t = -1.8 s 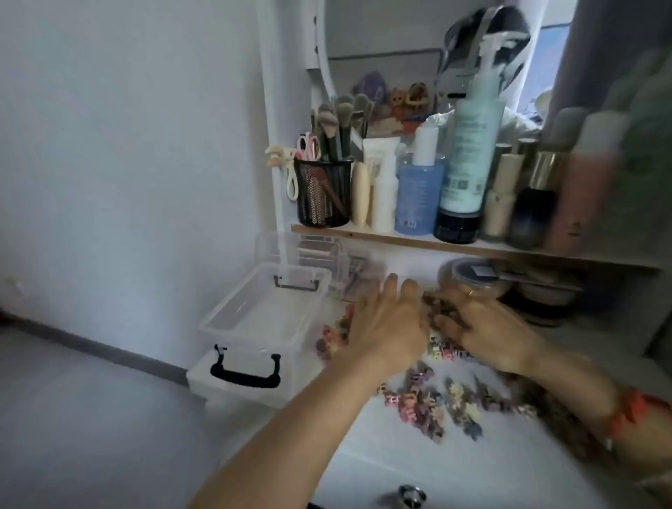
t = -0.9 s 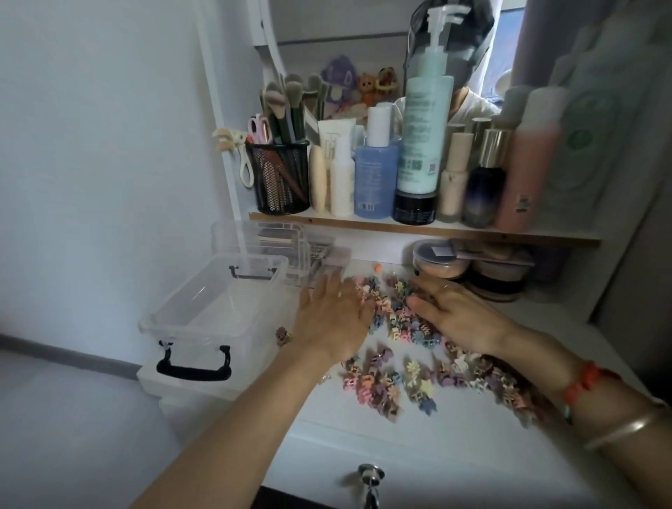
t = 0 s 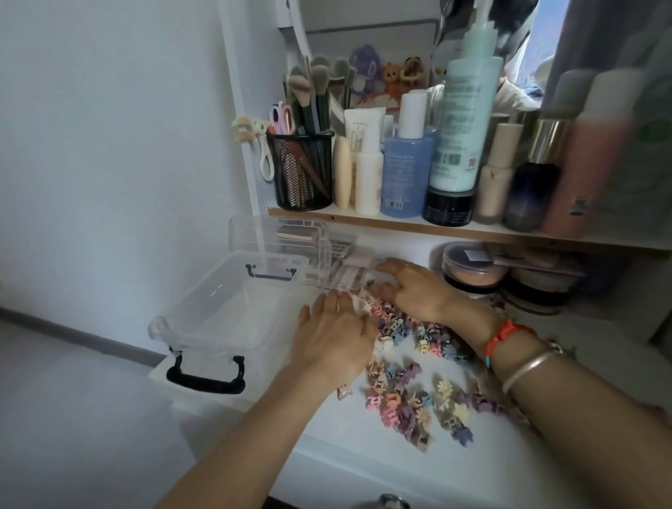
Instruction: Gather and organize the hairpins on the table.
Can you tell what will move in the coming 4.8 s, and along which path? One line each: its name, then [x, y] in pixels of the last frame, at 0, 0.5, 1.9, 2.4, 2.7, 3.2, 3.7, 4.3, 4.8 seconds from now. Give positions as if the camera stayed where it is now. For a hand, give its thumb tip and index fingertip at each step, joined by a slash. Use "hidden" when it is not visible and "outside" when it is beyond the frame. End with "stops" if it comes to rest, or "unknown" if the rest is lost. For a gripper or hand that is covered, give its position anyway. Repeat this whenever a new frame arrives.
pile of colorful hairpins: [420, 362] [427, 367] [447, 369] [443, 378] [447, 375] [456, 370] [458, 366] [477, 378] [464, 345]
left hand: [371, 310]/[347, 287] [403, 309]/[389, 286] [428, 300]/[405, 273] [436, 290]/[427, 273] [440, 297]/[450, 296] [451, 295]/[454, 288] [437, 301]/[426, 282] [443, 328]/[416, 296] [481, 377]/[449, 317]
right hand: [368, 285]/[366, 269] [390, 295]/[383, 308] [441, 294]/[424, 294] [437, 299]/[430, 292] [465, 298]/[440, 291] [491, 303]/[470, 298] [571, 325]/[552, 332] [493, 310]/[479, 304] [489, 365]/[512, 322]

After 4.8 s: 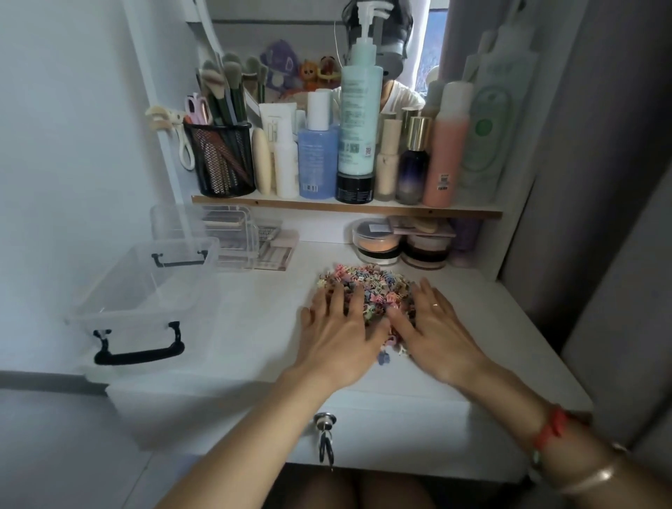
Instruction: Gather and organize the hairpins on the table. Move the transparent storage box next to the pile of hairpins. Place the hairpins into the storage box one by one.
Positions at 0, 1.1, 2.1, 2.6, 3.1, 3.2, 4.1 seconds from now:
pile of colorful hairpins: [373, 296] [356, 307] stops
transparent storage box with black latches: [150, 302] [150, 302] [198, 311] [264, 285] [277, 283] [280, 285] [270, 290]
left hand: [384, 315]/[360, 276] [326, 261]/[325, 241] [164, 252]/[184, 244] [231, 238]/[237, 223] [253, 229]/[267, 234] [265, 234]/[271, 234] [243, 236]/[256, 235]
right hand: [389, 305]/[406, 274] [336, 320]/[339, 276] [292, 252]/[286, 260] [321, 252]/[312, 256] [315, 264]/[322, 276] [317, 256]/[312, 267] [310, 275]/[311, 281]

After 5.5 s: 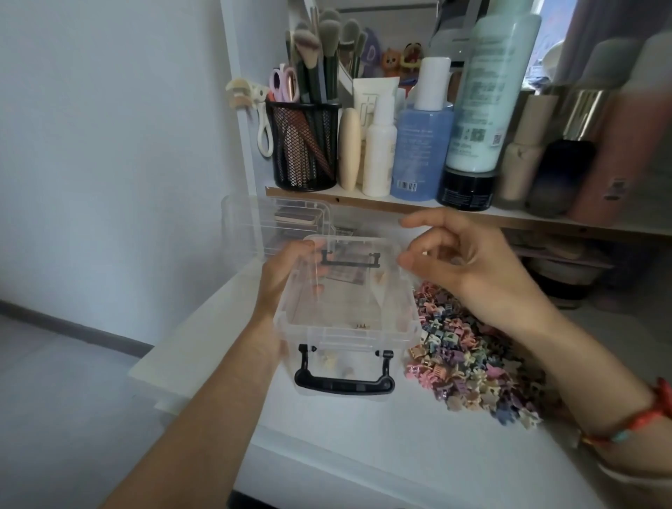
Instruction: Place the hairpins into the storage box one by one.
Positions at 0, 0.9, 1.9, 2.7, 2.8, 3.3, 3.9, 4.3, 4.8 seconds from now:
right hand: [391, 252]/[394, 228] [396, 305]/[382, 298] [403, 238]/[388, 230] [408, 251]/[405, 249] [408, 288]/[406, 289] [393, 311]/[386, 313] [403, 347]/[393, 339] [399, 294]/[394, 298] [403, 386]/[399, 373]

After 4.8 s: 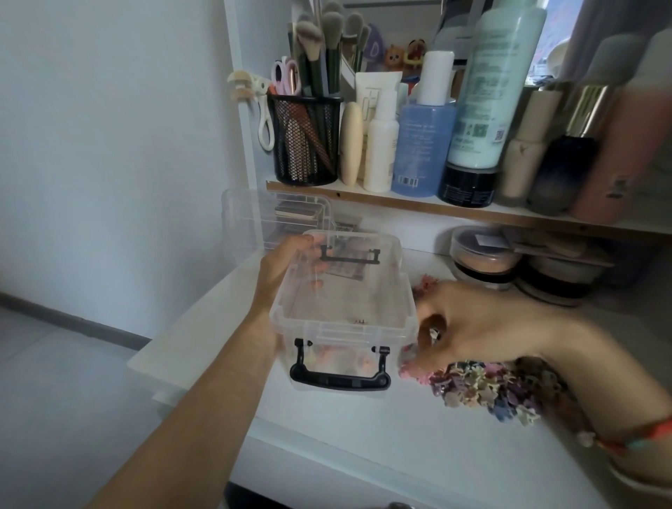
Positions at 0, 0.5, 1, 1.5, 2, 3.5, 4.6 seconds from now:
small cream hairpin: hidden hidden hidden hidden [353, 298] [316, 316] [316, 316]
right hand: [401, 380]/[397, 368] [400, 273]/[390, 249] [405, 288]/[399, 285] [400, 328]/[391, 326] [398, 246]/[386, 215] [412, 251]/[403, 253] [414, 252]/[402, 243]

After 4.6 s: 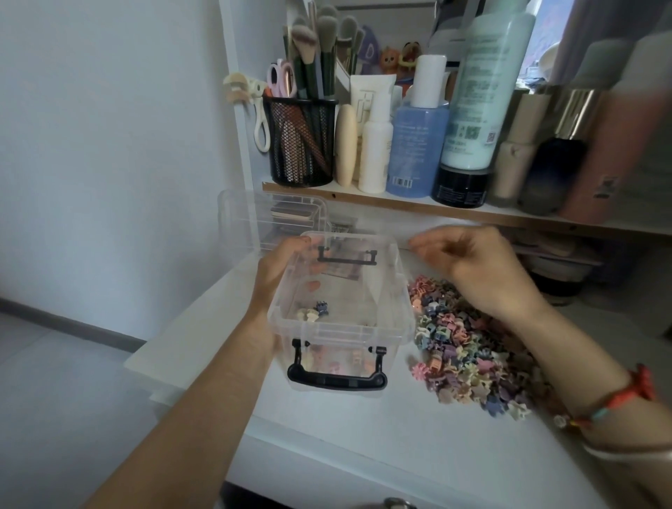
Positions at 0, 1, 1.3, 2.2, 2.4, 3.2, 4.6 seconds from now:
right hand: [408, 252]/[396, 243] [404, 279]/[391, 278] [408, 287]/[406, 302] [407, 264]/[392, 264] [400, 280]/[398, 298] [414, 273]/[400, 282] [410, 250]/[407, 244]

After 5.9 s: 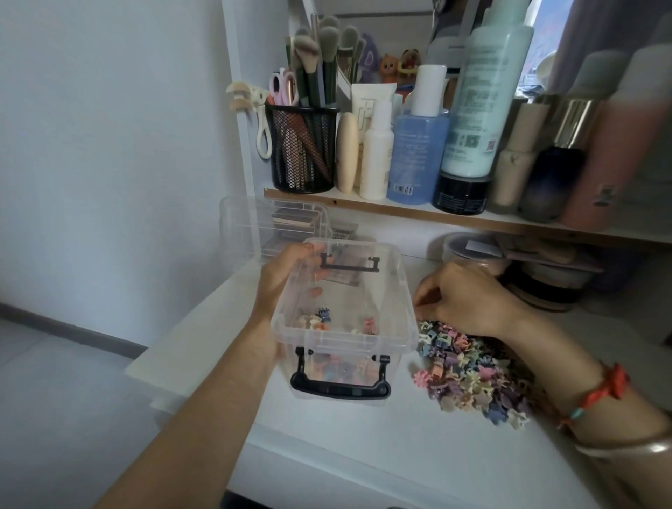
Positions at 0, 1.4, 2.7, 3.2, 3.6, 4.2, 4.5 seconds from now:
right hand: [410, 310]/[403, 310] [424, 287]/[421, 312] [403, 246]/[394, 240] [421, 263]/[406, 260] [417, 291]/[412, 296] [425, 265]/[416, 269] [424, 283]/[417, 290]

